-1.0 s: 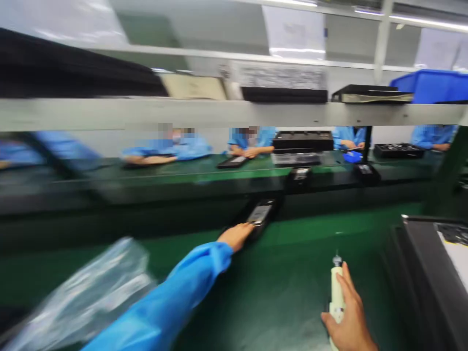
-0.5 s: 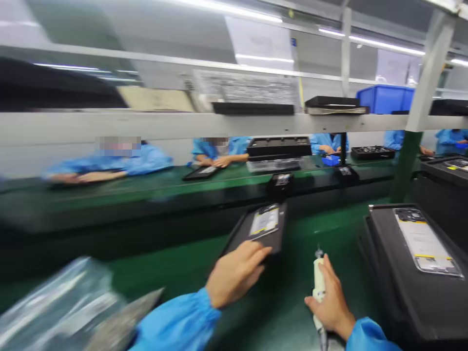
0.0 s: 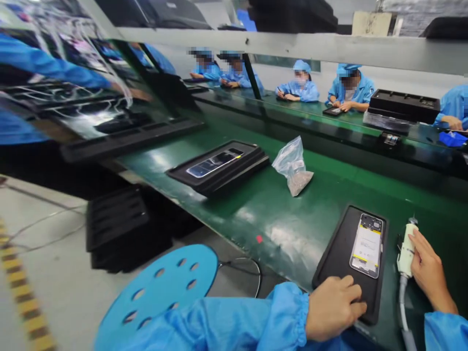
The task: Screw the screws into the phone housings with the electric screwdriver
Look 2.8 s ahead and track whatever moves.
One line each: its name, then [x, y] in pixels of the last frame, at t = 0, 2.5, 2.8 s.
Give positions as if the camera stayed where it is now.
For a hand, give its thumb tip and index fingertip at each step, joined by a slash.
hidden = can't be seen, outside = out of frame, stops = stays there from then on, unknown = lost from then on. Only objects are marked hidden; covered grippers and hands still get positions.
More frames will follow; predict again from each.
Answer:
black foam tray: [352, 261] [362, 232] [362, 232]
right hand: [417, 253]/[407, 235] [415, 244]/[414, 230] outside

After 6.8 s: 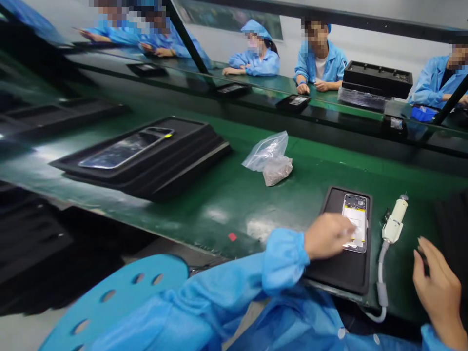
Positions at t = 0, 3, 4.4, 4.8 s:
white electric screwdriver: [395, 220] outside hidden hidden
right hand: [418, 255]/[418, 240] outside unknown

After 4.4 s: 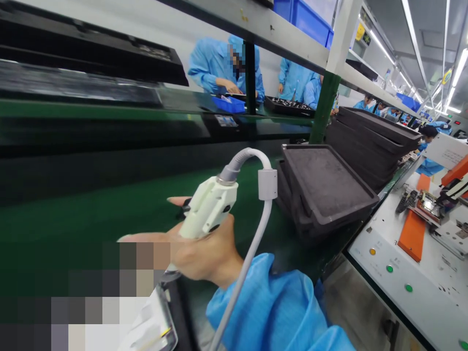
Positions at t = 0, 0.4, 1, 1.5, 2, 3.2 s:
white electric screwdriver: hidden hidden [124, 286] [100, 309] [156, 301] [112, 341]

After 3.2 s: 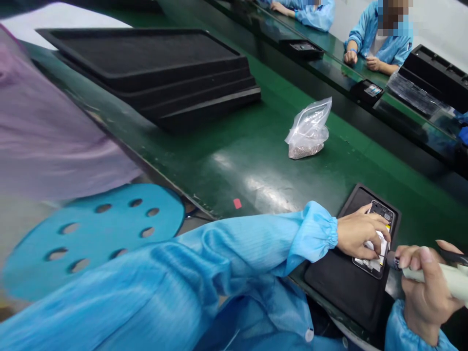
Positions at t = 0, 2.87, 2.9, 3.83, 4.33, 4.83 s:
white electric screwdriver: [446, 280] hidden hidden [462, 287] [462, 285] [458, 283]
clear plastic bag of screws: [309, 131] [304, 149] [305, 145] [303, 140] [302, 137] [310, 130]
left hand: [374, 257]/[375, 261] [311, 160]/[302, 149] [313, 157]/[301, 148] [320, 143]/[307, 143] [304, 140]/[301, 138] [332, 171]/[338, 173]

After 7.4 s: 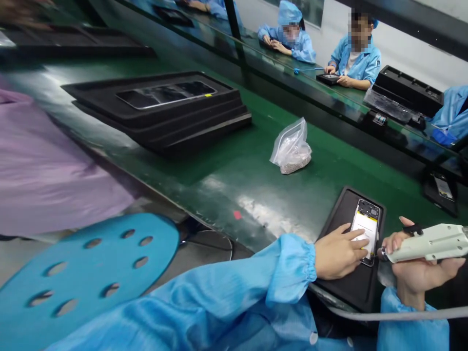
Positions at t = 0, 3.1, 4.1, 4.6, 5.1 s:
white electric screwdriver: [428, 245] hidden hidden hidden [384, 233]
clear plastic bag of screws: [292, 148] [284, 141] hidden outside hidden
left hand: [359, 264]/[366, 256] [298, 110]/[289, 115] unknown

